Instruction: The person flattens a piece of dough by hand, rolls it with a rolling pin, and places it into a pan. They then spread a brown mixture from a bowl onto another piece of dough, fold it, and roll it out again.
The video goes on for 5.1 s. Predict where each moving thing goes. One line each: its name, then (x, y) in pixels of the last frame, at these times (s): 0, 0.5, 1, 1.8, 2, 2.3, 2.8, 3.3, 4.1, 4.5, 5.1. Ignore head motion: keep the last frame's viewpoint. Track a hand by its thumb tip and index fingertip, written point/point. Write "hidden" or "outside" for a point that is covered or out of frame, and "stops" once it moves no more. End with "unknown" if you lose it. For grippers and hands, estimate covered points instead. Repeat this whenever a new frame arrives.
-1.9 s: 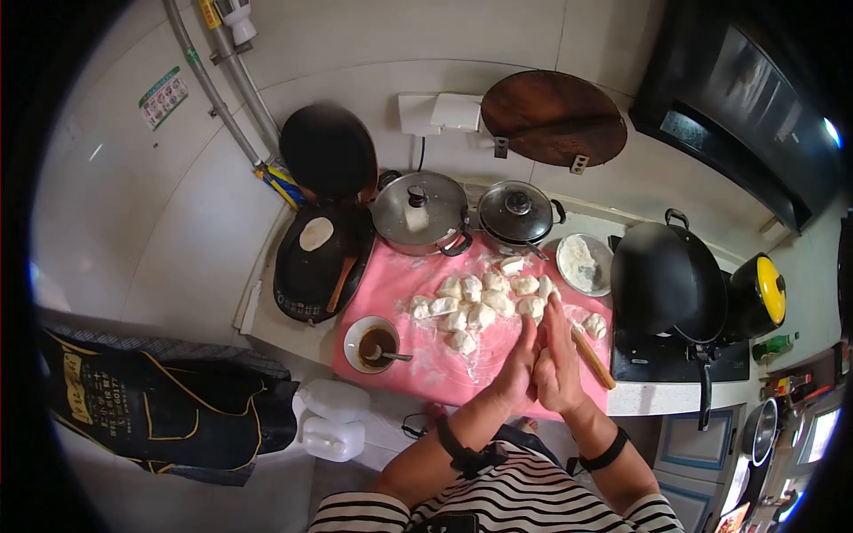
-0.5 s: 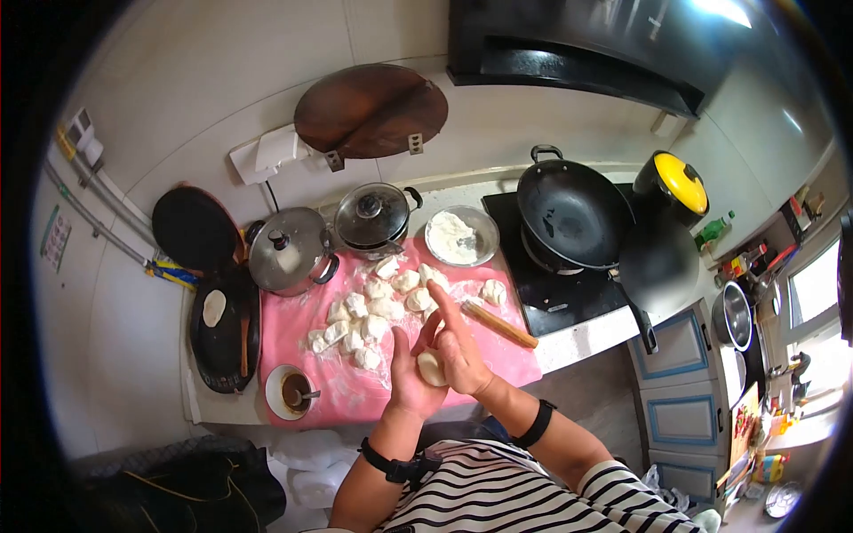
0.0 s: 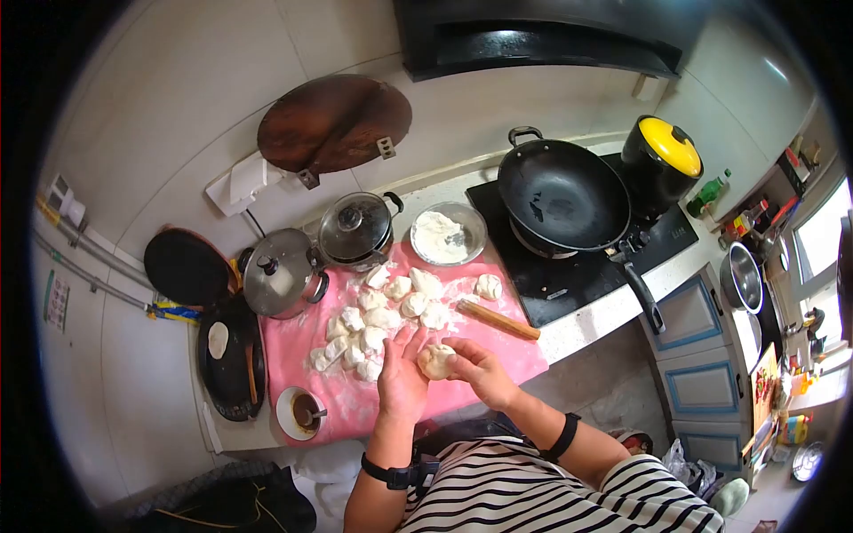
round piece of dough: (436, 360) (442, 364) (450, 357) hidden hidden hidden (449, 339) (455, 257) (447, 247) (449, 246) (425, 338)
left hand: (391, 339)/(415, 327) (443, 368)/(437, 349) (437, 370)/(428, 353) (486, 360)/(474, 334) (486, 357)/(478, 332) (472, 355)/(470, 338) (447, 341)/(447, 322) (406, 360)/(404, 343) (355, 409)/(353, 399) (351, 421)/(348, 412) (389, 317)/(413, 311)
right hand: (445, 360)/(439, 343) (450, 365)/(445, 354) (459, 362)/(454, 349) (520, 337)/(524, 322) (522, 344)/(525, 329) (490, 346)/(488, 336) (467, 344)/(465, 337) (451, 260)/(460, 260) (452, 238)/(454, 236) (457, 236)/(457, 232) (431, 334)/(425, 323)

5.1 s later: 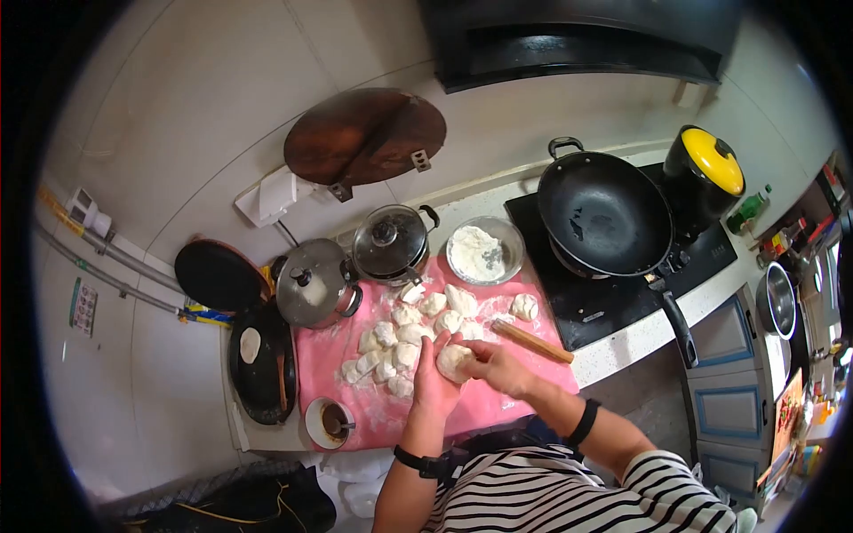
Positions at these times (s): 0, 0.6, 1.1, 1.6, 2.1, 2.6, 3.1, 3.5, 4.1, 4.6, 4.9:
round piece of dough: (456, 362) hidden hidden hidden hidden hidden hidden hidden (463, 388) (481, 380) (479, 387)
left hand: (421, 341)/(445, 334) (434, 350)/(450, 326) (410, 347)/(441, 323) (398, 347)/(438, 320) (386, 368)/(425, 327) unknown
right hand: (462, 360)/(457, 346) (437, 368)/(439, 334) (433, 379)/(433, 336) (428, 390)/(432, 337) (419, 412)/(422, 346) (418, 413)/(422, 354) (430, 425)/(438, 358) (435, 420)/(440, 356) (463, 401)/(462, 371) (490, 381)/(484, 378) (487, 381)/(486, 382)

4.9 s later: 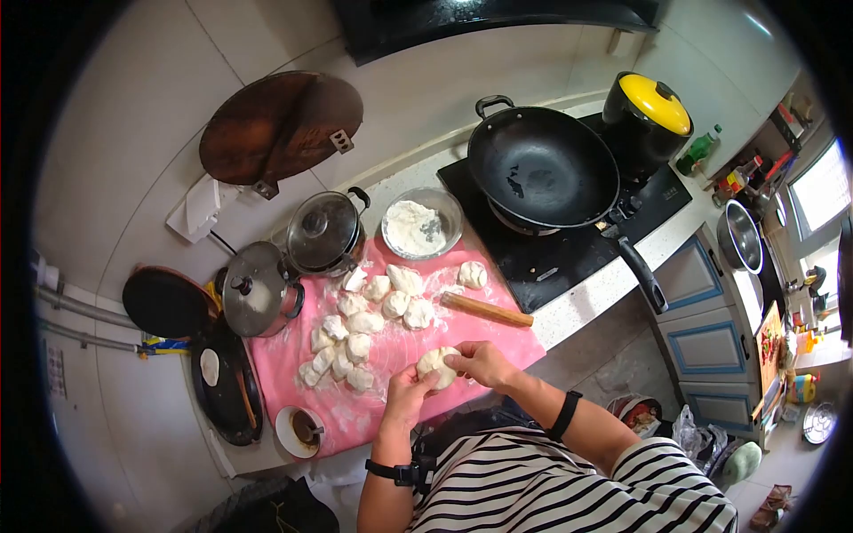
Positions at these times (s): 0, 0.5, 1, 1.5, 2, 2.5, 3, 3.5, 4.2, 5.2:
wooden rolling pin: (486, 309) (480, 308) (436, 359) (433, 353) (439, 367) (424, 341) (426, 345) (450, 376) (449, 379) (550, 334)
left hand: (436, 371)/(436, 363) (421, 383)/(404, 362) (415, 372)/(393, 348) (435, 371)/(408, 347) (437, 377)/(409, 355) (420, 347)/(392, 326) (422, 357)/(393, 336) (449, 400)/(421, 375) (449, 404)/(422, 377) (431, 366)/(418, 359)
right hand: (445, 359)/(445, 361) (484, 322)/(487, 304) (453, 364)/(445, 347) (441, 369)/(441, 334) (444, 373)/(442, 338) (426, 341)/(427, 308) (430, 350)/(433, 317) (456, 395)/(455, 360) (460, 395)/(456, 363) (563, 355)/(566, 339)

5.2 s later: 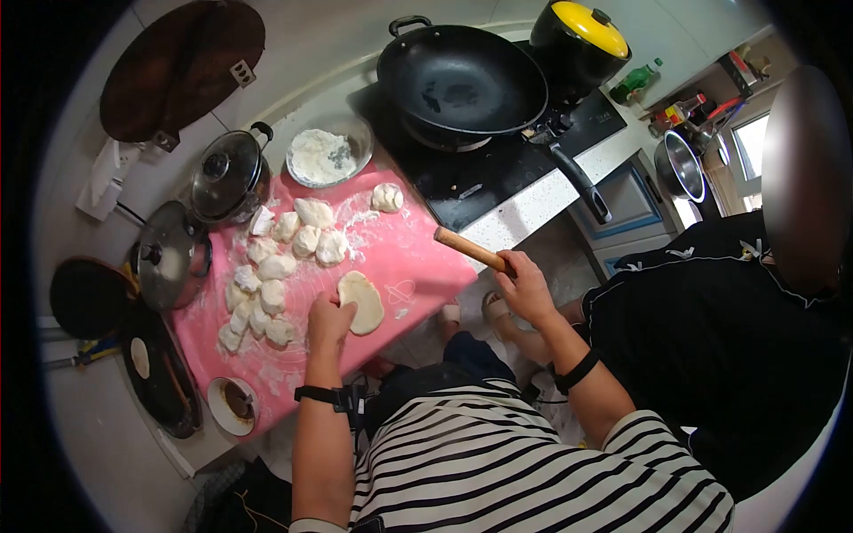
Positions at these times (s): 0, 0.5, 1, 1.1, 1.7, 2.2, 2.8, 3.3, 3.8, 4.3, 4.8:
round piece of dough: (360, 302) (364, 278) (352, 299) stops
wooden rolling pin: (480, 253) (466, 253) (417, 272) (388, 287) (331, 298) (351, 302) (331, 293) (347, 292) (354, 303) stops
left hand: (353, 305)/(339, 300) (360, 294)/(354, 291) (320, 342)/(314, 326) (322, 342)/(309, 321) (345, 321)/(307, 301) (368, 336)/(330, 316) (338, 306)/(299, 291) (359, 333)/(320, 310) (360, 348)/(323, 321) (362, 351)/(326, 322) (362, 354)/(326, 323)
right hand: (498, 275)/(499, 257) (484, 275)/(486, 256) (440, 282)/(435, 264) (411, 283)/(400, 270) (331, 288)/(319, 248) (355, 302)/(339, 261) (326, 277)/(318, 233) (371, 276)/(354, 254) (382, 281)/(374, 269) stops

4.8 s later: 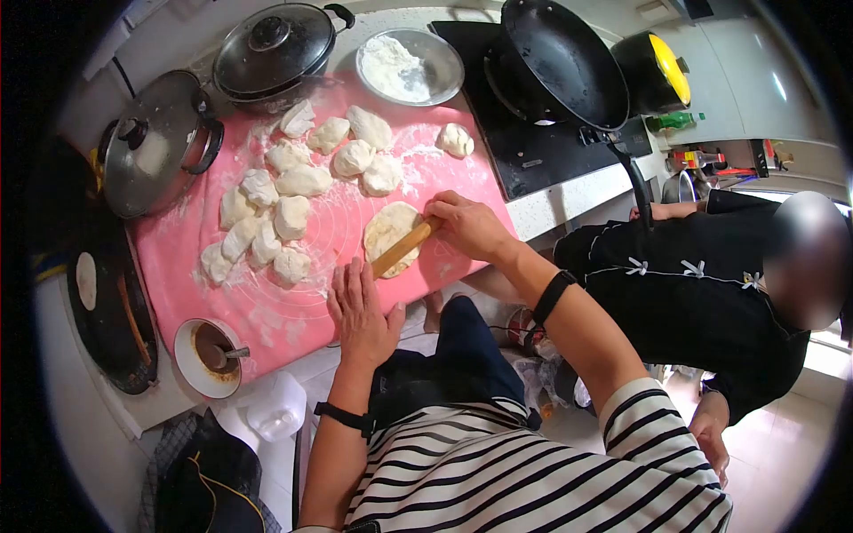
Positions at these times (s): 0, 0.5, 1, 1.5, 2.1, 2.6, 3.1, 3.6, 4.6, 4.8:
left hand: (397, 307)/(363, 264) (396, 307)/(364, 263) (391, 308)/(363, 264) (390, 306)/(365, 262) (388, 305)/(366, 263) (379, 304)/(364, 262) (380, 304)/(364, 263) stops

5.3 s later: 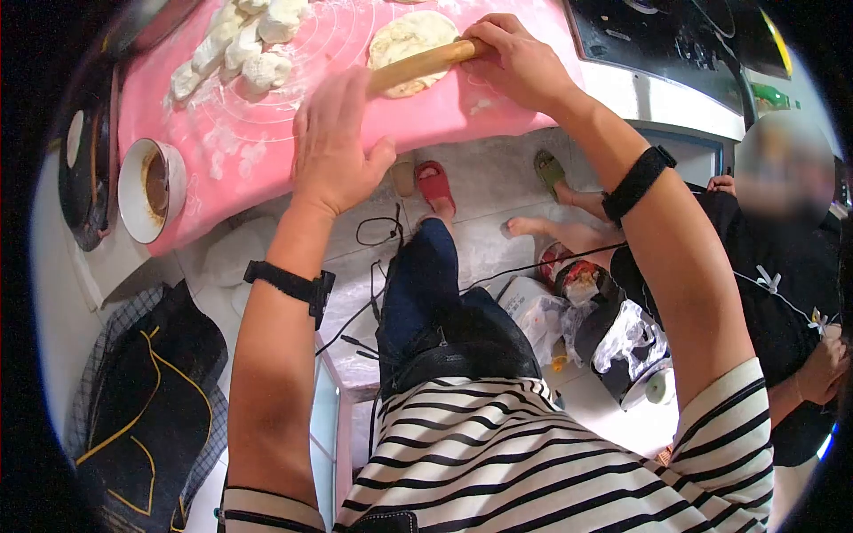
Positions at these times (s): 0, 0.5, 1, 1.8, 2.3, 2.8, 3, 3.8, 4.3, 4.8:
right hand: (470, 63)/(466, 34) (476, 66)/(470, 44) (471, 63)/(466, 35) (473, 67)/(467, 36) (471, 65)/(465, 36) (473, 63)/(469, 42) (476, 64)/(471, 43) (468, 65)/(463, 46) (470, 63)/(465, 40) (472, 42)/(466, 41)

